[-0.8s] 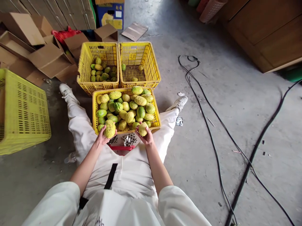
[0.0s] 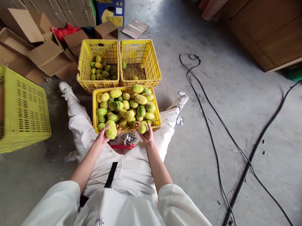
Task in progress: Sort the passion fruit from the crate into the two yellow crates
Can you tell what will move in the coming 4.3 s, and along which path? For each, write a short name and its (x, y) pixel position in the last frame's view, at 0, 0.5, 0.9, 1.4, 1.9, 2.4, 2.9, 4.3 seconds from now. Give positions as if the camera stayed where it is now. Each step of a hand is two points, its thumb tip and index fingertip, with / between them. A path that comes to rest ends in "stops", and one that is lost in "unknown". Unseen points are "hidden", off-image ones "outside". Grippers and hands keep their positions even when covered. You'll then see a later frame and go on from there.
small yellow-green passion fruit: (143, 127) (142, 128) (141, 124) (143, 126) (144, 126) (144, 127) (139, 125) (136, 125)
left hand: (110, 125)/(115, 121) (110, 126)/(114, 121) (107, 128)/(114, 119) (103, 126)/(111, 123) (107, 127)/(114, 122) (107, 128)/(115, 122) (106, 125)/(114, 119) (105, 121)/(109, 118)
right hand: (146, 123)/(142, 121) (144, 125)/(143, 123) (145, 125)/(142, 121) (146, 123)/(144, 119) (146, 124)/(144, 121) (145, 125)/(144, 121) (142, 126)/(140, 122) (140, 126)/(138, 121)

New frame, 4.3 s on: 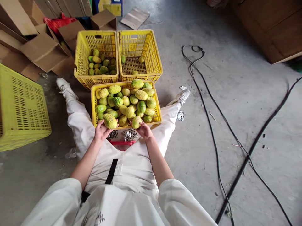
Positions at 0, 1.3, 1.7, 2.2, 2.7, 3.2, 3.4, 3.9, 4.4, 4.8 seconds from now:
large yellow passion fruit: (110, 121) (110, 123) (112, 122) (112, 125) (114, 127) (114, 126) (111, 123) (102, 53) (108, 53) (108, 53)
small yellow-green passion fruit: (136, 122) (137, 122) (138, 122) (135, 124) (136, 88) (136, 60) stops
left hand: (104, 118)/(109, 115) (107, 118)/(110, 117) (106, 119)/(110, 115) (110, 121)/(111, 120) (113, 122)/(115, 123) (112, 121)/(114, 122) (108, 116)/(111, 117) outside/(56, 5) (111, 104)/(110, 102) (125, 132)/(121, 129)
right hand: (140, 123)/(138, 117) (139, 123)/(138, 119) (139, 123)/(140, 119) (137, 121)/(135, 121) (143, 81)/(133, 85) (124, 126)/(123, 122) (124, 130)/(123, 125) (124, 131)/(123, 124) (124, 132)/(124, 126) (125, 132)/(125, 128)

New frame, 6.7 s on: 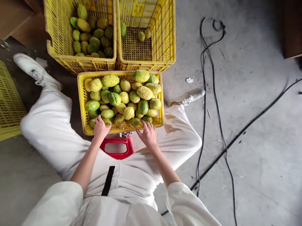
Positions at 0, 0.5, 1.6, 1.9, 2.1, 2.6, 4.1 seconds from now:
large green passion fruit: (108, 114) (108, 114) (103, 134) (98, 133) (99, 132) (103, 128) (102, 124)
round pale yellow passion fruit: (135, 122) (137, 122) (136, 131) (134, 129) (132, 130) (147, 128) (136, 125)
left hand: (110, 123)/(101, 115) (112, 118)/(107, 110) (99, 131)/(104, 126) (95, 129)/(103, 126) (96, 130)/(102, 125) (100, 127)/(105, 122) (97, 124)/(101, 120)
right hand: (137, 127)/(141, 122) (134, 125)/(139, 121) (140, 130)/(134, 125) (136, 126)/(133, 123) (133, 129)/(134, 124) (148, 128)/(148, 122) (138, 123)/(134, 119)

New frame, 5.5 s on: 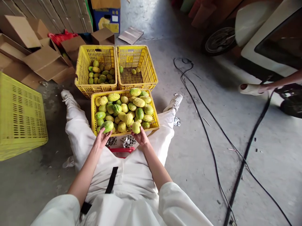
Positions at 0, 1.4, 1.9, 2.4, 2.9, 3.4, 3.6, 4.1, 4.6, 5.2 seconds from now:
large green passion fruit: (108, 127) (116, 120) (118, 120) (116, 120) (115, 120) (114, 121) (114, 120) (114, 121) (111, 121) (111, 120)
round pale yellow passion fruit: (136, 127) (136, 121) (137, 121) (136, 122) (134, 123) (134, 122) (132, 122) (131, 122) (133, 123) (130, 121)
left hand: (105, 128)/(105, 124) (112, 118)/(112, 115) (114, 120)/(113, 116) (112, 120)/(115, 117) (111, 120)/(113, 117) (112, 120)/(112, 117) (111, 119)/(112, 116) stops
right hand: (138, 125)/(135, 123) (141, 119)/(135, 117) (141, 119)/(136, 117) (140, 120)/(136, 117) (139, 119)/(133, 118) (138, 120)/(133, 117) (137, 120)/(132, 118) (135, 119)/(130, 120) (136, 122)/(133, 120) (134, 121)/(131, 118)

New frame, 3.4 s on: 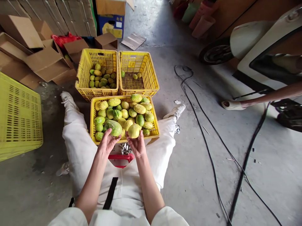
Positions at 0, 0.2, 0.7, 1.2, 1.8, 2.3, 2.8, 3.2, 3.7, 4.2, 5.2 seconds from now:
round pale yellow passion fruit: (134, 131) (133, 130) (132, 130) (133, 131) (130, 129) (132, 131) (134, 131) (133, 131) (134, 131) (131, 130) (132, 138)
left hand: (112, 128)/(112, 124) (111, 127)/(112, 123) (109, 126)/(111, 122) (107, 125)/(110, 122) (108, 127)/(111, 123) (110, 128)/(110, 123) (108, 127)/(110, 123) (106, 127)/(108, 124) (105, 128)/(106, 121) (107, 126)/(109, 121) (107, 126)/(113, 124)
right hand: (139, 129)/(134, 125) (137, 128)/(133, 125) (136, 128)/(130, 127) (136, 131)/(134, 128) (135, 129)/(132, 126) (137, 129)/(133, 127) (139, 129)/(133, 128) (138, 128)/(132, 128) (139, 130)/(136, 128) (136, 131)/(134, 124) (135, 129)/(129, 130)

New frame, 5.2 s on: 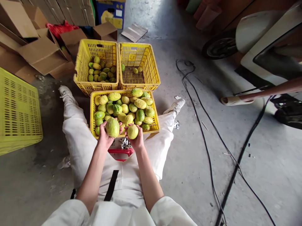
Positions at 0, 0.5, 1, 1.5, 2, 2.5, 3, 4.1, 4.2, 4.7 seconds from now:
round pale yellow passion fruit: (133, 132) (134, 132) (136, 129) (133, 128) (135, 130) (134, 131) (131, 130) (132, 126) stops
left hand: (108, 120)/(114, 118) (103, 120)/(111, 119) (103, 119)/(111, 116) (103, 122)/(112, 116) (101, 121)/(109, 114) (103, 123)/(109, 113) (105, 126)/(112, 115) (104, 121)/(110, 115) (104, 120)/(110, 115) (111, 123)/(113, 117)

